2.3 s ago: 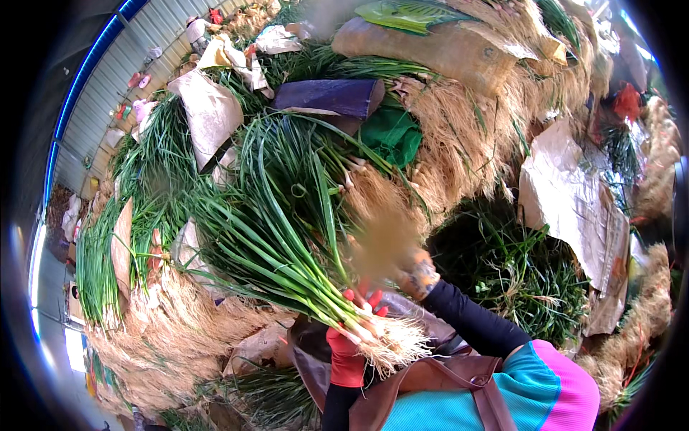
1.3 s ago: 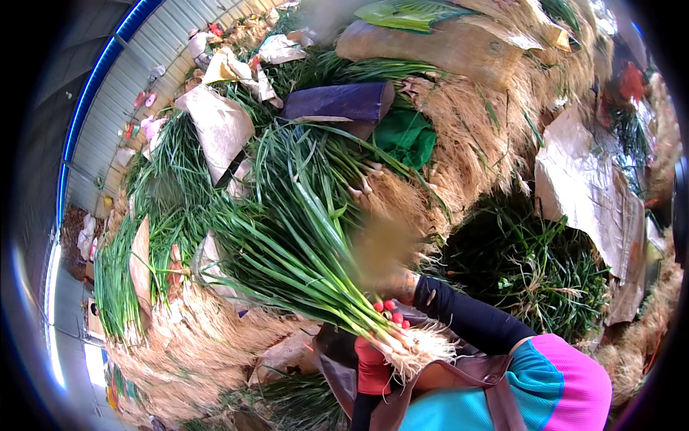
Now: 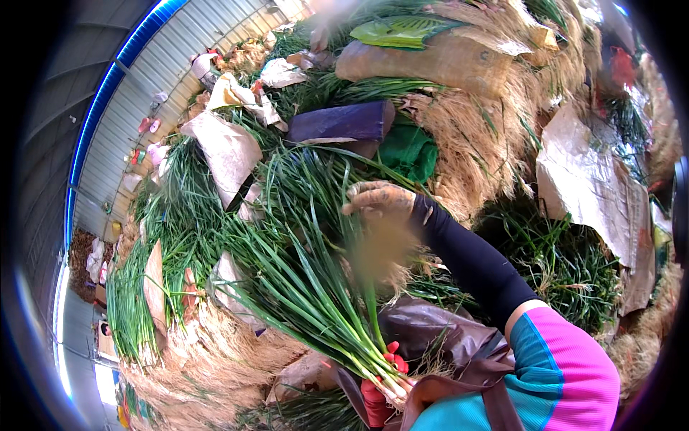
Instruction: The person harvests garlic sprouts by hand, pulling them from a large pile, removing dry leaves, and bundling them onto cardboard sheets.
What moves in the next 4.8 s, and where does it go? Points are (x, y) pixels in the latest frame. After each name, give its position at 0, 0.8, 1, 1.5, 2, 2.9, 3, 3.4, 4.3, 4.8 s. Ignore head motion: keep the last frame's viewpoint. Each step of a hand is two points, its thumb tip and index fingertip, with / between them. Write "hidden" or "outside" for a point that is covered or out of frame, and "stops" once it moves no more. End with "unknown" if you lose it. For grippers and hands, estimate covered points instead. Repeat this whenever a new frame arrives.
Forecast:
large bunch of garlic sprouts: (328, 321) (282, 330) (306, 319) (308, 326) (328, 334) (333, 335) (339, 336) (344, 301) (321, 314) (316, 314)
left hand: (373, 376)/(392, 355) (320, 374)/(327, 353) (339, 351)/(341, 326) (329, 358)/(346, 331) (377, 346)/(386, 345) (367, 359)/(389, 337) (369, 360)/(390, 335) (395, 307)/(387, 274) (384, 299)/(391, 285) (394, 288)/(393, 278)
right hand: (356, 198)/(353, 196) (367, 191)/(361, 179) (391, 163)/(390, 145) (378, 268)/(378, 260) (380, 308)/(368, 297) (365, 307)/(367, 300) (370, 317)/(370, 304) (481, 257)/(461, 231) (397, 309)/(388, 293) (361, 318)/(344, 276)

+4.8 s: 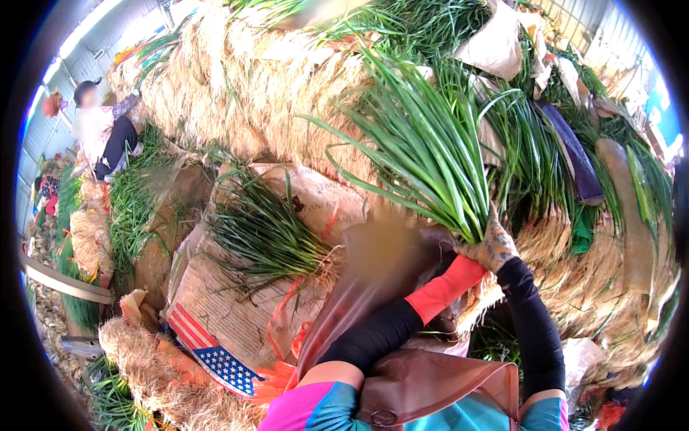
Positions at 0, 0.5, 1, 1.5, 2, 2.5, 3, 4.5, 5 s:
large bunch of garlic sprouts: (447, 189) (482, 121) (372, 109) (359, 148) (352, 161) (278, 213) (293, 210) stops
small bunch of thin garlic sprouts: (274, 235) (274, 235) (284, 232) (290, 225) (278, 224) (275, 242) (275, 242) (282, 260) (273, 269)
left hand: (494, 256)/(497, 251) (357, 261)/(366, 252) (319, 284)/(317, 284) (296, 295)/(300, 263) (300, 271)/(318, 237) (316, 286)/(314, 267) (325, 267)/(326, 246) (307, 274)/(314, 273) (293, 283)/(298, 282)
right hand: (464, 238)/(487, 204) (507, 180)/(504, 146) (374, 128)/(368, 114) (366, 162)/(365, 146) (363, 185)/(367, 160) (307, 243)/(315, 218) (352, 211)/(350, 209) (318, 262)/(322, 264) (320, 247)/(317, 222)

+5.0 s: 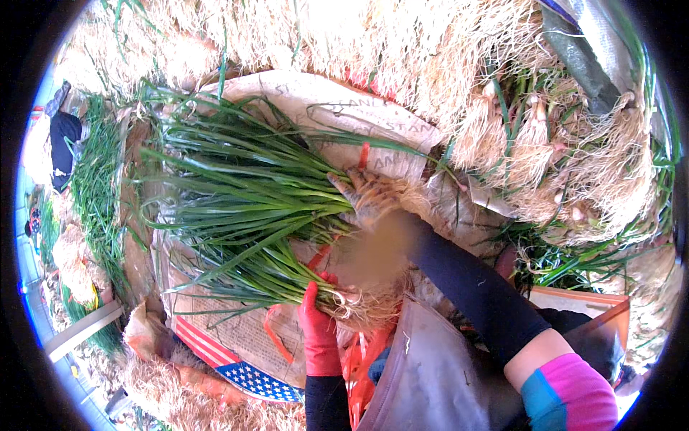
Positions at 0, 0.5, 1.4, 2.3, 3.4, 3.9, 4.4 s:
small bunch of thin garlic sprouts: (274, 278) (216, 343) (302, 225) hidden hidden hidden hidden
left hand: (311, 287)/(318, 276) (250, 355)/(249, 335) (357, 244)/(360, 238) (521, 326)/(518, 312) (644, 105)/(626, 101) (632, 249)/(626, 230) (626, 290)/(620, 267)
right hand: (343, 216)/(331, 175) (352, 205)/(354, 165) (404, 226)/(408, 213) (583, 259)/(583, 243) (667, 191)/(672, 180) (630, 275)/(635, 254) (591, 304)/(594, 283)

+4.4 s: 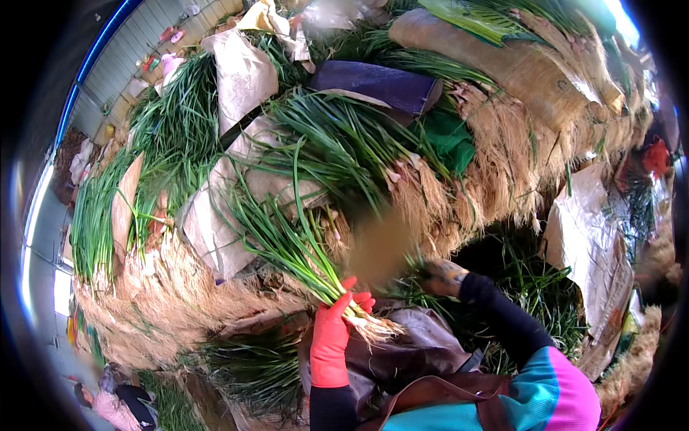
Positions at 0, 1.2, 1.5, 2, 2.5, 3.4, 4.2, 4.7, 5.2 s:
bunch of garlic sprouts: (307, 264) (316, 260) (318, 263) (304, 262) (318, 272) (314, 245) (321, 249) (307, 265) (299, 261)
left hand: (352, 293)/(357, 280) (367, 278)/(379, 278) (373, 287)/(381, 289) (348, 286)/(355, 287) (352, 300)/(361, 309) (350, 259)/(361, 254) (351, 281)/(364, 269) (350, 303)/(359, 299) (337, 297)/(345, 287)
right hand: (425, 285)/(421, 270) (411, 250)/(403, 255) (367, 253)/(371, 248) (365, 246)/(361, 246) (348, 265)/(339, 252) (395, 256)/(398, 247) (396, 266)/(397, 270) (366, 266)/(365, 256) (426, 273)/(426, 263)

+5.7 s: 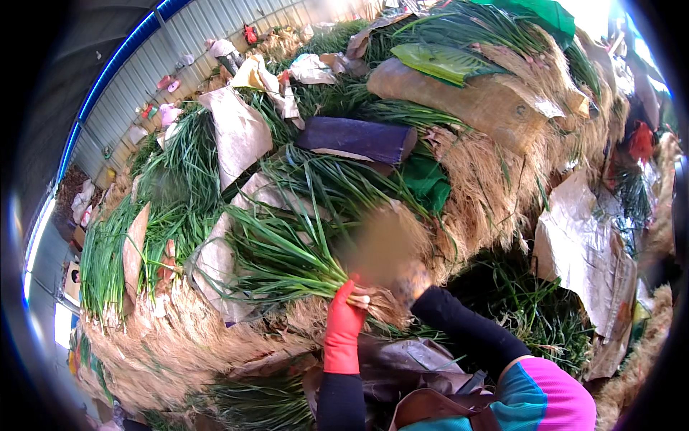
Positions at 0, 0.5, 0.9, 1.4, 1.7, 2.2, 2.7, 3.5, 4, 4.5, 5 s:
bunch of garlic sprouts: (301, 269) (305, 292) (317, 293) (313, 300) (313, 294) (319, 290) (315, 289) (312, 285) (302, 288) (317, 283) (317, 290)
left hand: (347, 285)/(355, 278) (341, 325)/(348, 309) (360, 321)/(368, 308) (343, 334)/(354, 319) (348, 327)/(356, 321) (347, 329)/(356, 321) (335, 332)/(343, 310) (355, 315)/(363, 304) (342, 318)/(354, 300) (351, 314)/(361, 295) (347, 324)/(359, 306)
right hand: (389, 275)/(388, 271) (381, 245)/(379, 244) (392, 300)/(392, 284) (366, 302)/(368, 291) (356, 304)/(356, 298) (392, 316)/(390, 306) (421, 312)/(426, 311) (380, 280)/(385, 277) (372, 262)/(376, 248) (384, 299)/(391, 291) (380, 277)/(380, 278)

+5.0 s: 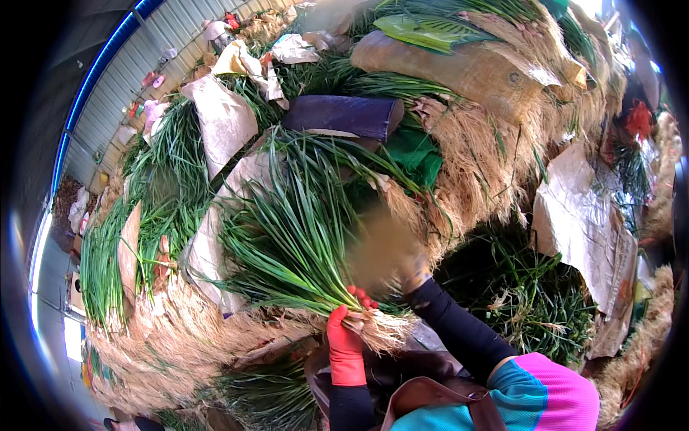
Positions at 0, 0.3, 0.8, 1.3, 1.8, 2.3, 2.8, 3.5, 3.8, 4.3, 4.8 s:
bunch of garlic sprouts: (310, 272) (306, 270) (313, 269) (304, 281) (293, 277) (309, 290) (300, 303) (327, 298) (338, 285) (325, 285) (306, 282)
left hand: (342, 305)/(355, 286) (334, 309)/(347, 281) (343, 313)/(356, 294) (313, 327)/(324, 304) (312, 323)/(318, 288) (328, 341)/(336, 307) (309, 355)/(317, 323) (338, 347)/(345, 308) (387, 307)/(378, 279) (363, 314)/(375, 288) (353, 319)/(358, 281)
right hand: (375, 255)/(375, 256) (370, 256)/(378, 240) (375, 296)/(381, 294) (414, 292)/(417, 291) (365, 254)/(368, 254) (404, 300)/(395, 294) (331, 324)/(331, 284) (484, 295)/(485, 279) (455, 299)/(453, 271) (412, 300)/(399, 283) (395, 201)/(400, 191)

